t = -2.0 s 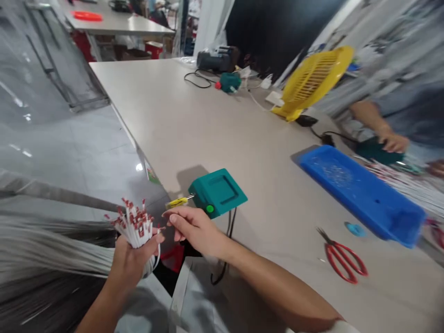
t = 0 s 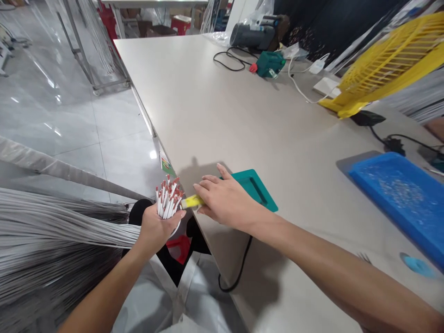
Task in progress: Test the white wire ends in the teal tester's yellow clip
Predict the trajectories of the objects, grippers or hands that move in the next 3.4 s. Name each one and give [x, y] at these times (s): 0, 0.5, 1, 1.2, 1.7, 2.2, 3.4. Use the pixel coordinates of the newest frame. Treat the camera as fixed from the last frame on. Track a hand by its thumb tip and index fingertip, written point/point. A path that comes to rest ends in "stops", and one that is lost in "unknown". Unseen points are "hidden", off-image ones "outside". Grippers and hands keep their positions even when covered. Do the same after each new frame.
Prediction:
bundle of white wires with red tips: [167, 205] [150, 211] [149, 226] [139, 218] [147, 219] [148, 219] [149, 226]
left hand: [184, 210]/[181, 200] [173, 216]/[169, 215] [175, 231]/[171, 232] [165, 221]/[163, 216] [169, 224]/[168, 228] [171, 221]/[171, 228] [173, 227]/[167, 236]
right hand: [199, 207]/[197, 190] [190, 215]/[188, 191] [171, 219]/[170, 226] [172, 235]/[174, 242] [171, 212]/[171, 223] [174, 217]/[171, 224] [177, 227]/[170, 227]

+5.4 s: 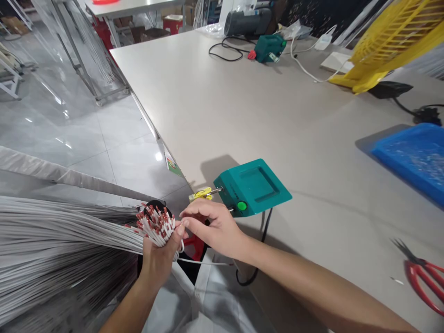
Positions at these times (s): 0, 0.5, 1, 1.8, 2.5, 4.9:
bundle of white wires with red tips: [158, 229] [154, 227] [151, 231] [159, 234] [170, 228] hidden
right hand: [185, 216]/[183, 220] [193, 215]/[188, 220] [184, 218]/[185, 232] [197, 228]/[194, 230] [195, 228]/[200, 232] [186, 221]/[183, 223]

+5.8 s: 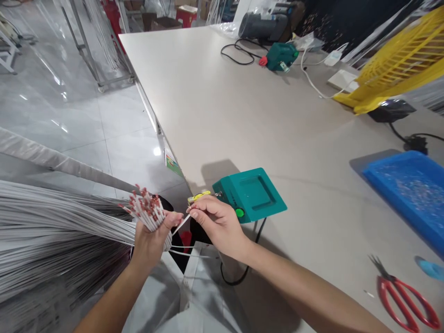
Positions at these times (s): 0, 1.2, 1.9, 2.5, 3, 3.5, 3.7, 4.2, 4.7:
bundle of white wires with red tips: [149, 214] [156, 215] [164, 220] [149, 223] [149, 221] [151, 222] [152, 223] [162, 226] [158, 224]
left hand: [176, 214]/[179, 219] [179, 220]/[177, 225] [186, 228]/[183, 228] [178, 226]/[176, 226] [181, 224]/[181, 226] unknown
right hand: [191, 210]/[188, 216] [200, 220]/[192, 218] [187, 229]/[182, 226] [180, 223]/[180, 226] [179, 216]/[177, 221] [182, 216]/[179, 222] [182, 216]/[179, 221] [191, 225]/[186, 225] [202, 226]/[195, 224]

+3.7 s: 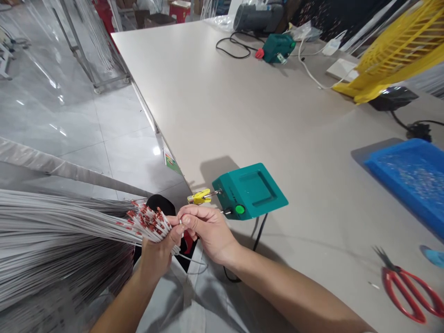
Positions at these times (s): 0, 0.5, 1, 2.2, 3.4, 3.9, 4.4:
bundle of white wires with red tips: [152, 224] [162, 227] [158, 225] [166, 208] [164, 209] [154, 217] hidden
left hand: [184, 228]/[186, 230] [186, 227]/[187, 236] [184, 225]/[186, 228] [189, 211]/[183, 197] [186, 209]/[180, 197] [182, 221]/[184, 224] unknown
right hand: [181, 216]/[178, 221] [191, 225]/[186, 225] [202, 225]/[195, 223] [211, 195]/[208, 198] [202, 209]/[198, 182] [184, 219]/[179, 215] [191, 254]/[189, 255]

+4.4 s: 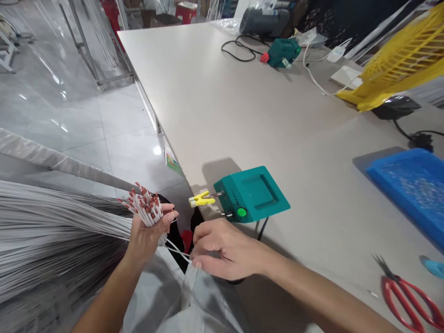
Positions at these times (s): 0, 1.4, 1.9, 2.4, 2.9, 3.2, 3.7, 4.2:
bundle of white wires with red tips: hidden [157, 208] [182, 219] [172, 213] [176, 225] [153, 228] [150, 222] hidden
right hand: [191, 254]/[189, 256] [193, 215]/[197, 220] [191, 228]/[195, 232] [203, 232]/[194, 242] [197, 231]/[190, 233] [188, 231]/[188, 233] [184, 219]/[181, 226] [199, 227]/[193, 227]

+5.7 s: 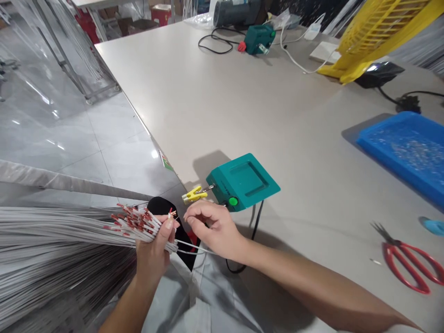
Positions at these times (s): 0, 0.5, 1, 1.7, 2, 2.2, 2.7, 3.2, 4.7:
bundle of white wires with red tips: hidden [159, 226] [156, 224] [158, 215] [159, 211] [160, 208] [165, 206] [152, 211] [139, 219]
right hand: [187, 216]/[184, 219] [182, 217]/[181, 222] [186, 219]/[183, 218] [199, 210]/[197, 207] [205, 190]/[200, 190] [204, 188]/[205, 193] [201, 193]/[202, 190] [191, 207]/[190, 186] [179, 216]/[181, 225]

